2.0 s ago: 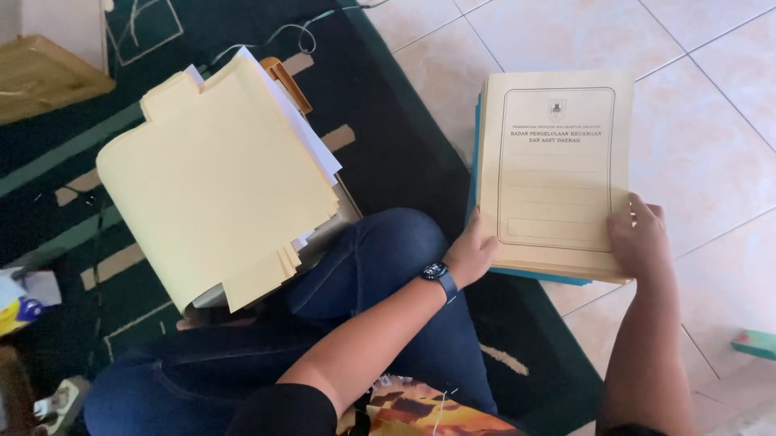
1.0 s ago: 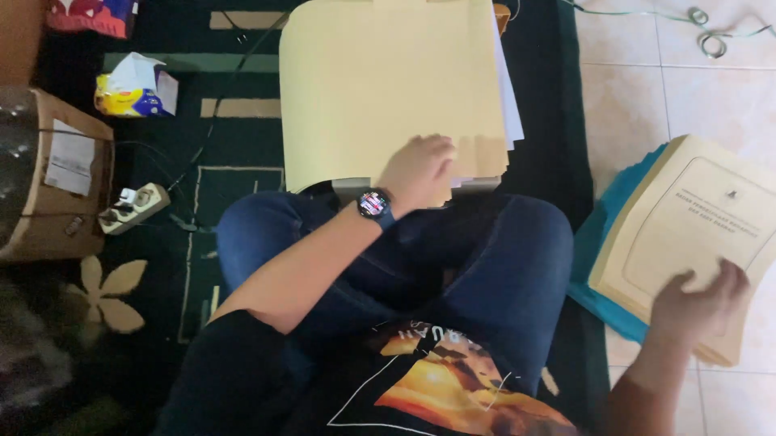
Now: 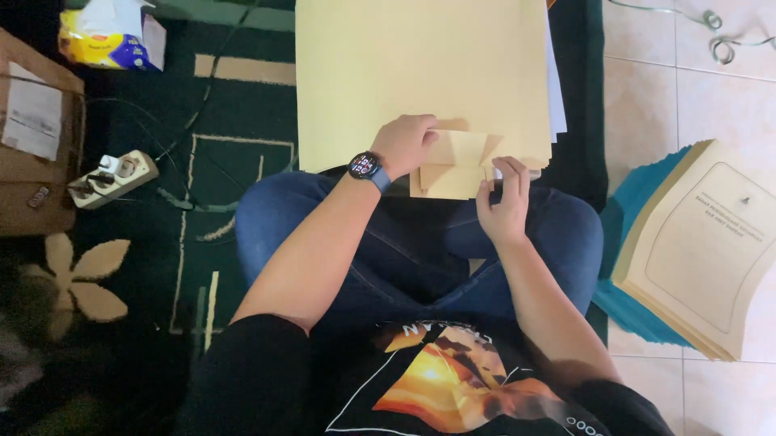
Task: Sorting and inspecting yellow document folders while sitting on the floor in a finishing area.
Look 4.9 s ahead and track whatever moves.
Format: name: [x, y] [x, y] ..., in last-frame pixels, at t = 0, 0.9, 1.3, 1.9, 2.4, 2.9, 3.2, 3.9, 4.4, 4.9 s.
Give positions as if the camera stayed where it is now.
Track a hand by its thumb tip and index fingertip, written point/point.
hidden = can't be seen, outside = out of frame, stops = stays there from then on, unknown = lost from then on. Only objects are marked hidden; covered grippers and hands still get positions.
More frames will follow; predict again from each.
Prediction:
yellow document folder: [422, 79] [431, 88] [419, 85] [398, 75] [402, 71] [487, 133] [470, 122] [439, 119] [443, 125] [474, 118]
left hand: [430, 137]/[431, 138] [446, 179]/[492, 150] [462, 197]/[485, 160] [458, 199]/[476, 165] [464, 171]/[488, 142] [433, 202]/[455, 208] [350, 113]/[362, 98] [409, 109]/[397, 72] [405, 120]/[394, 80] [424, 170]/[438, 149]
right hand: [486, 179]/[494, 162] [530, 190]/[583, 172] [507, 181]/[528, 156] [486, 51]/[491, 14] [516, 119]/[506, 96] [606, 134]/[593, 124] [569, 136]/[573, 131] [464, 131]/[474, 103] [497, 115]/[515, 85] [612, 162]/[607, 130]

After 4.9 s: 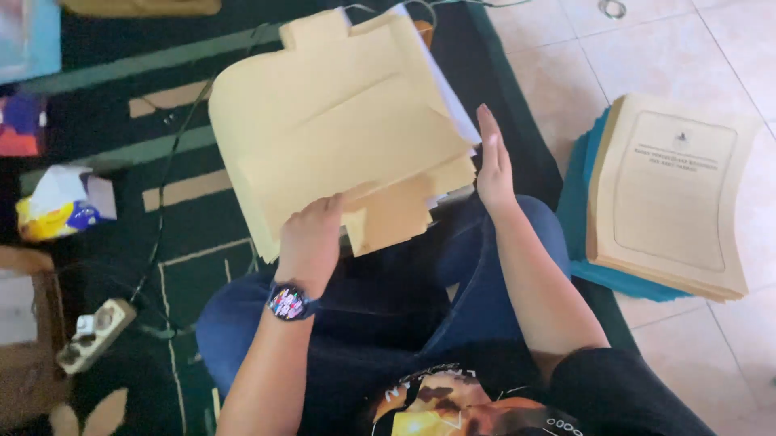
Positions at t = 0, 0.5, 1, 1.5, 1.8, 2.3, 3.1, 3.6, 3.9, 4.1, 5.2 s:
yellow document folder: [352, 155] outside [721, 221] [696, 216] [630, 207] stops
yellow document folder: [309, 91] [309, 91] [309, 91] [309, 91] [309, 91] [343, 137] [354, 129] [351, 147] [347, 148] [345, 154] [340, 144]
left hand: [332, 215]/[339, 192] [635, 217]/[654, 192] [635, 248]/[629, 228] [616, 250]/[614, 213] [454, 217]/[457, 199] [358, 228]/[360, 211] [389, 207]/[379, 168] [370, 208]/[378, 164] [380, 227]/[396, 184] [392, 226]/[399, 185] [397, 218]/[409, 187]
right hand: [491, 139]/[479, 113] outside [775, 272]/outside [740, 266]/[755, 267] [583, 235]/[590, 208] [395, 219]/[383, 195] [400, 178]/[387, 173] [418, 191]/[419, 158] [438, 174]/[428, 151] [401, 191]/[409, 174] [401, 154]/[395, 126]

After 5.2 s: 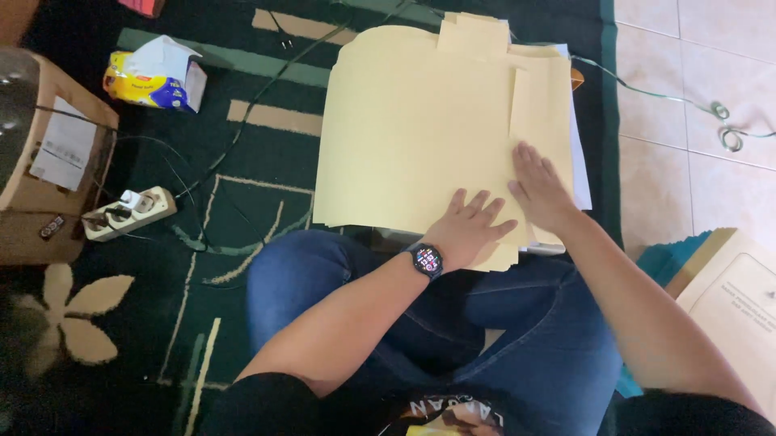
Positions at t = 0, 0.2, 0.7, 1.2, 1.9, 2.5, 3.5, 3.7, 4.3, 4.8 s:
yellow document folder: [430, 136] [433, 141] [532, 186] [478, 176] [467, 176] [492, 186] [745, 374] [740, 368] [713, 336] [713, 336]
yellow document folder: hidden hidden [439, 111] [439, 111] [439, 111] [439, 111] [439, 111] [439, 111] [439, 111] [435, 132]
left hand: [489, 241]/[515, 218] [489, 238]/[532, 235] [417, 197]/[430, 181] [385, 147]/[372, 119] [422, 166]/[417, 137] [439, 241]/[469, 224] [665, 386]/[669, 353] [661, 379]/[664, 355] [530, 268]/[541, 251] [443, 242]/[458, 192]
right hand: [513, 180]/[518, 150] [591, 217]/[595, 193] [618, 215]/[622, 190] [562, 189]/[575, 172] [519, 147]/[542, 124] [627, 257]/[638, 231] outside outside [629, 324]/[648, 303] [479, 264]/[484, 224]

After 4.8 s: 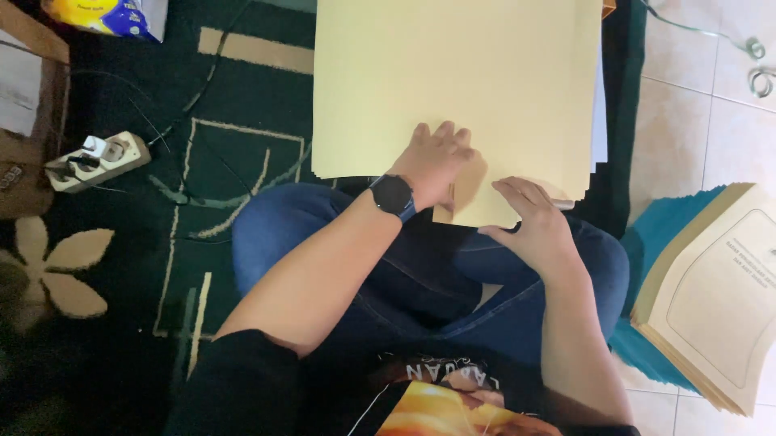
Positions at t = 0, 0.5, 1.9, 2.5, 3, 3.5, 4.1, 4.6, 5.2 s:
yellow document folder: [451, 85] [448, 84] [446, 106] [429, 106] [435, 100] [532, 146] [502, 118] [466, 137] [454, 142]
left hand: [452, 206]/[472, 152] [481, 191]/[477, 167] [482, 227]/[515, 187] [487, 219]/[508, 195] [492, 215]/[508, 189] [535, 263]/[583, 259] [403, 83]/[403, 68] [446, 138]/[444, 103] [433, 161]/[426, 109]
right hand: [489, 231]/[499, 187] [508, 190]/[508, 187] [556, 209]/[547, 176] [522, 130]/[535, 95] [523, 87]/[541, 55] [659, 207]/[679, 184] [592, 170]/[611, 145] [502, 160]/[496, 135] [522, 154]/[552, 126]

